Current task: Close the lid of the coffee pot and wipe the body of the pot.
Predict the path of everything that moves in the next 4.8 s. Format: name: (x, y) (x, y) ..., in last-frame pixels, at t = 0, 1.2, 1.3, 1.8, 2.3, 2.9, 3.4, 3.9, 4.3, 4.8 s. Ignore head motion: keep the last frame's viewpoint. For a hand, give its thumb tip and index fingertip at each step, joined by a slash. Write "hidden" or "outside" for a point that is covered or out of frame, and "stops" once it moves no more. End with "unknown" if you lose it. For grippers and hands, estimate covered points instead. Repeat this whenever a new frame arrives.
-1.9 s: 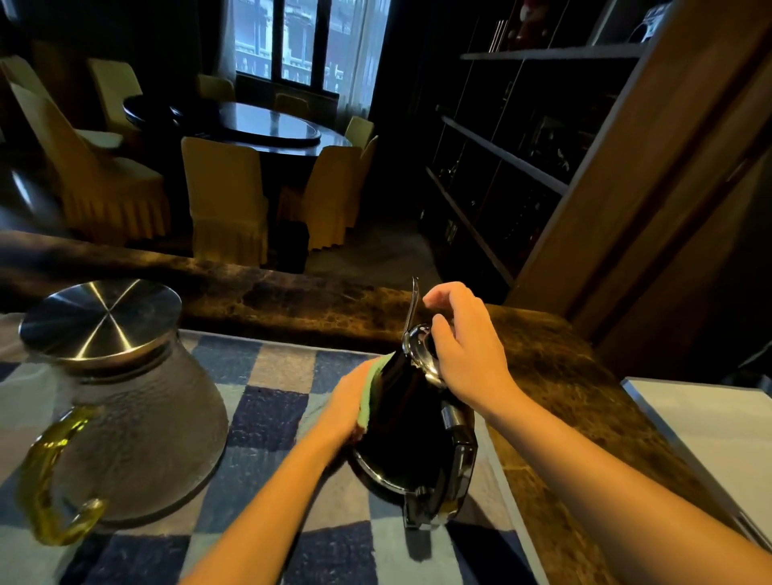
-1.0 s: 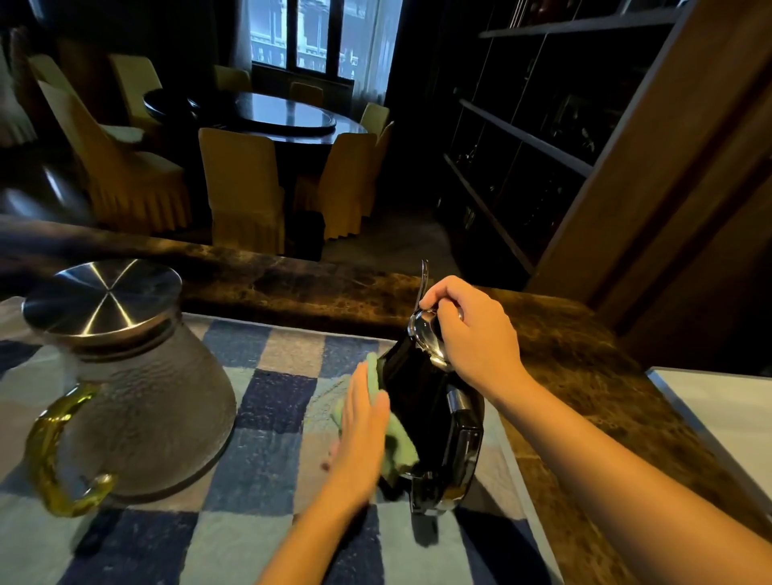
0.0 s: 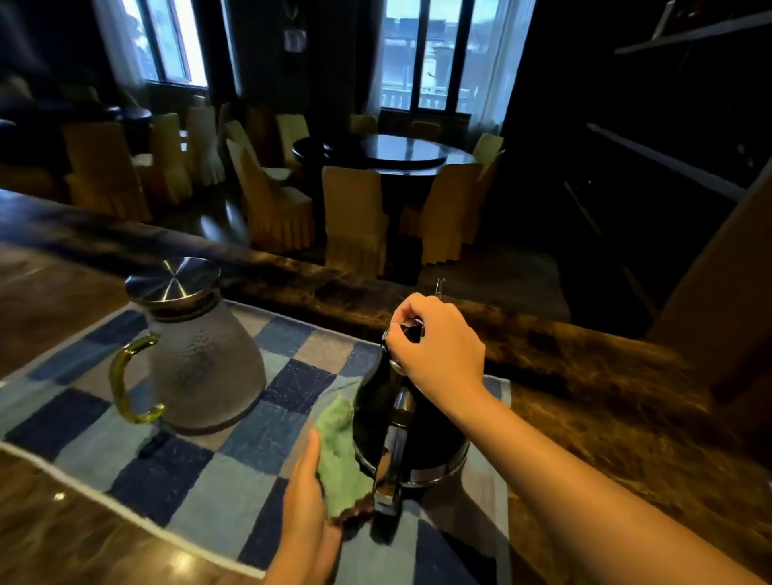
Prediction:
black gooseneck coffee pot: (413, 416) (432, 429) (434, 426) (431, 426) (431, 423) (427, 425) (416, 424) (422, 424) (429, 423) (422, 427)
green and pink cleaning cloth: (340, 461) (421, 460) (420, 456) (409, 470) (416, 466) (426, 464) (406, 501) (425, 486) (430, 463) (419, 498)
left hand: (315, 423)/(345, 410) (404, 387)/(405, 400) (401, 384)/(391, 408) (404, 412)/(393, 432) (405, 418)/(410, 401) (389, 404)/(415, 436) (393, 475)/(384, 440) (370, 422)/(407, 465) (390, 390)/(410, 405) (408, 486)/(387, 443)
right hand: (394, 319)/(394, 325) (402, 316)/(398, 325) (403, 315)/(397, 324) (409, 317)/(402, 326) stops

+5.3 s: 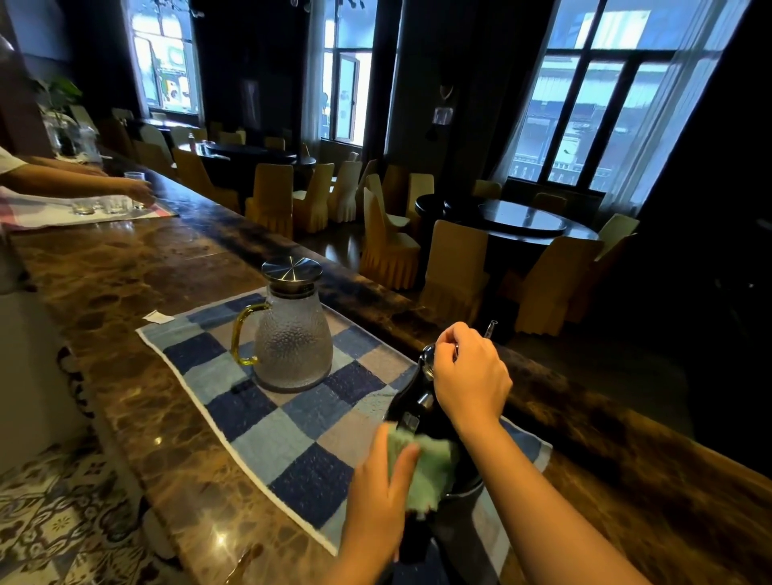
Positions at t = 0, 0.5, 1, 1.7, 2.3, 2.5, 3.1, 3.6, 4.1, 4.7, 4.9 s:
black gooseneck coffee pot: (437, 431) (439, 430) (440, 429) (444, 443) (460, 447) (460, 447) (463, 431) (444, 425) stops
green and pink cleaning cloth: (423, 470) (420, 453) (420, 437) (370, 469) (481, 420) (502, 438) (583, 426) (482, 371) (493, 441) (487, 434) (492, 421)
left hand: (421, 436)/(414, 446) (380, 407)/(407, 441) (390, 406)/(411, 433) (347, 408)/(376, 432) (484, 362)/(501, 391) (508, 374)/(515, 398) (497, 415)/(472, 320) (471, 424)/(456, 344) (474, 421)/(470, 352) (473, 421)/(463, 349) (471, 420)/(461, 349)
right hand: (453, 340)/(442, 349) (455, 342)/(444, 348) (454, 341)/(443, 348) (435, 363)/(424, 361) (473, 436)/(477, 423) (502, 427)/(500, 436) (625, 401)/(583, 383) (477, 386)/(474, 362) (477, 405)/(465, 396) (467, 407)/(457, 396) (469, 383)/(462, 391)

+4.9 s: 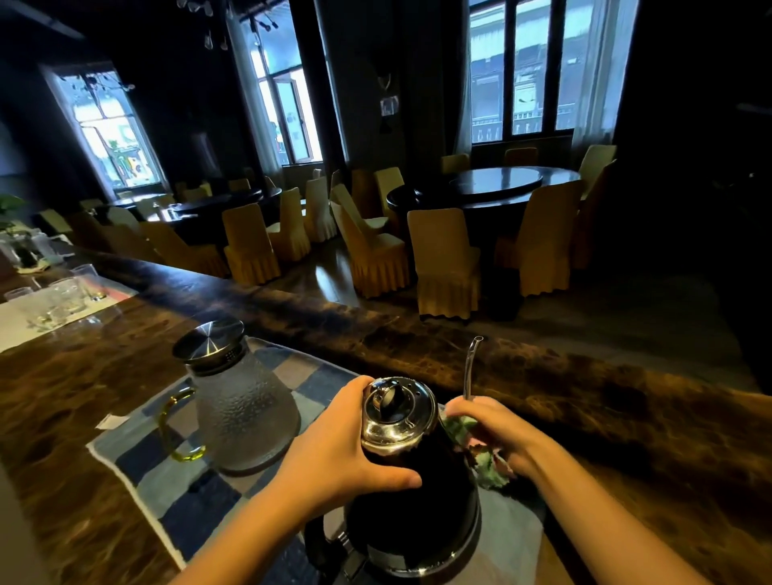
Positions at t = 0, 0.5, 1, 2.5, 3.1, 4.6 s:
black gooseneck coffee pot: (407, 482) (405, 483) (399, 487) (395, 487) (395, 490) (312, 479)
green and pink cleaning cloth: (475, 449) (479, 417) (470, 464) (413, 410) (427, 402) (313, 393)
left hand: (424, 482)/(402, 385) (424, 480)/(393, 381) (426, 479)/(391, 380) (428, 465)/(395, 386) (432, 471)/(394, 382) (302, 366)/(319, 340)
right hand: (437, 411)/(435, 420) (445, 381)/(445, 375) (466, 457)/(450, 420) (409, 417)/(403, 411) (425, 406)/(421, 402) (311, 338)/(309, 333)

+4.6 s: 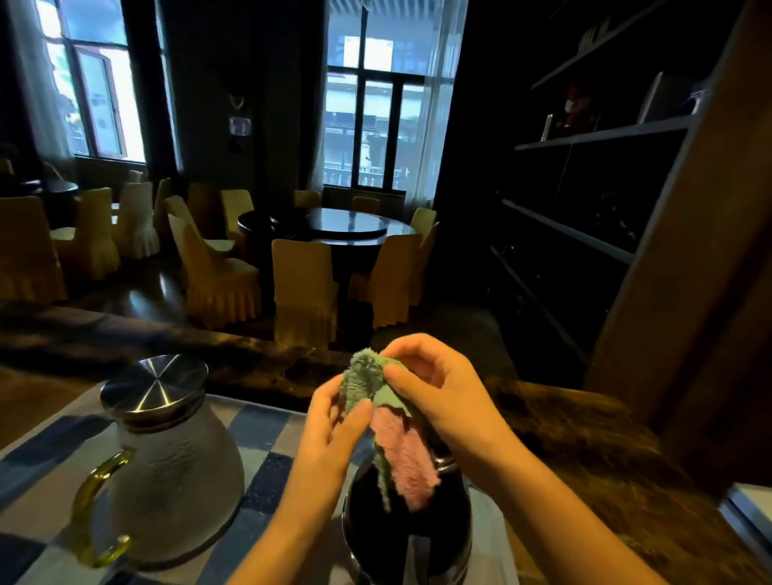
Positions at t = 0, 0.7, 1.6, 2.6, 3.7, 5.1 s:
black gooseneck coffee pot: (407, 507) (399, 489) (406, 484) (405, 498) stops
green and pink cleaning cloth: (386, 422) (402, 383) (397, 400) (462, 417) (449, 417) (457, 423)
left hand: (376, 396)/(367, 370) (417, 395)/(422, 388) (416, 410)/(411, 406) (421, 427)/(433, 398) (427, 438)/(426, 403) (428, 434)/(427, 407)
right hand: (381, 367)/(374, 363) (425, 374)/(416, 358) (425, 374)/(409, 358) (436, 408)/(443, 421) (432, 409)/(425, 414) (428, 418)/(414, 409)

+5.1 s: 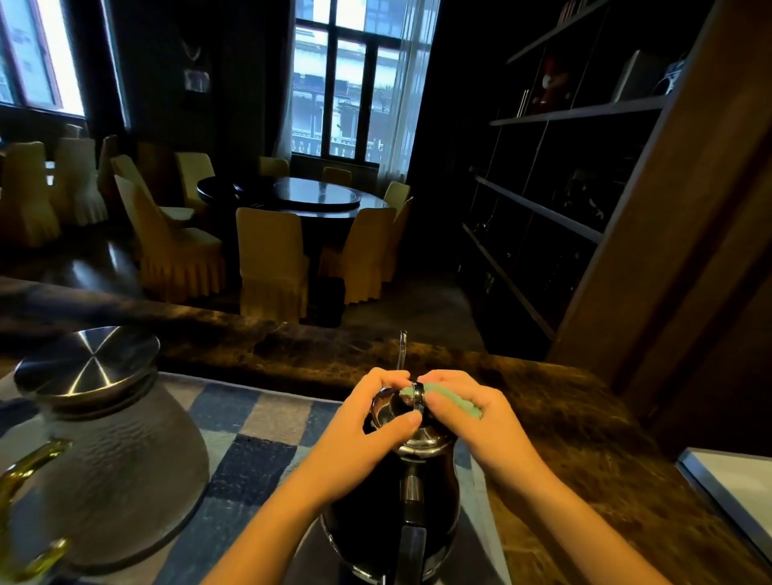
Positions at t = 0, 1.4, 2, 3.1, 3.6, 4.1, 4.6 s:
black gooseneck coffee pot: (394, 485) (403, 490) (425, 489) (436, 483) (434, 484) (423, 485) (423, 487)
green and pink cleaning cloth: (452, 400) (444, 509) (442, 469) (437, 480) (439, 501) (461, 531) (468, 524)
left hand: (421, 412)/(418, 383) (449, 417)/(422, 367) (461, 407)/(432, 380) (450, 405)/(429, 376) (453, 403)/(430, 377) (436, 399)/(426, 371) (439, 399)/(426, 371)
right hand: (420, 395)/(405, 386) (450, 455)/(443, 433) (453, 403)/(430, 381) (443, 403)/(407, 391) (463, 440)/(443, 397) (452, 503)/(477, 446) (454, 509)/(472, 448)

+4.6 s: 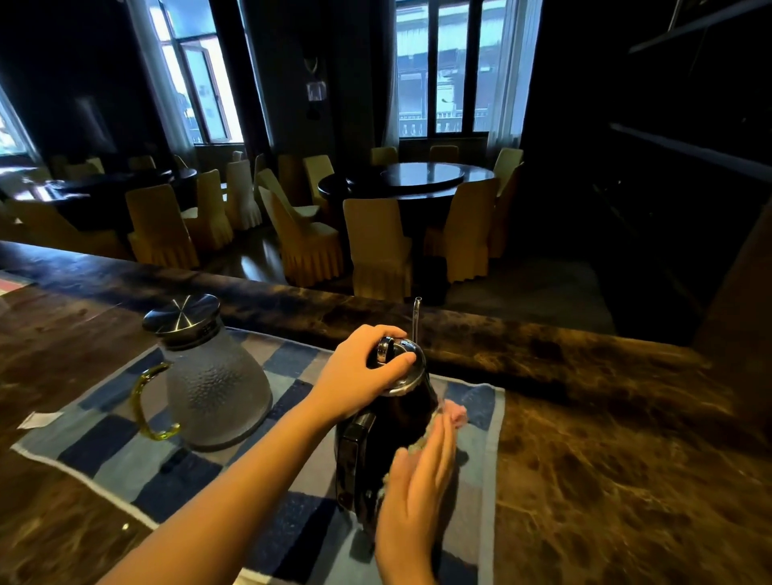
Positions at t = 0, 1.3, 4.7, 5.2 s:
black gooseneck coffee pot: (391, 425) (387, 429) (357, 427) (357, 423)
green and pink cleaning cloth: (420, 458) (440, 456) hidden hidden
left hand: (411, 354)/(408, 330) (413, 349)/(392, 320) unknown
right hand: (403, 442)/(443, 400) (453, 403)/(461, 392) (357, 328)/(368, 304) (358, 332)/(364, 328)

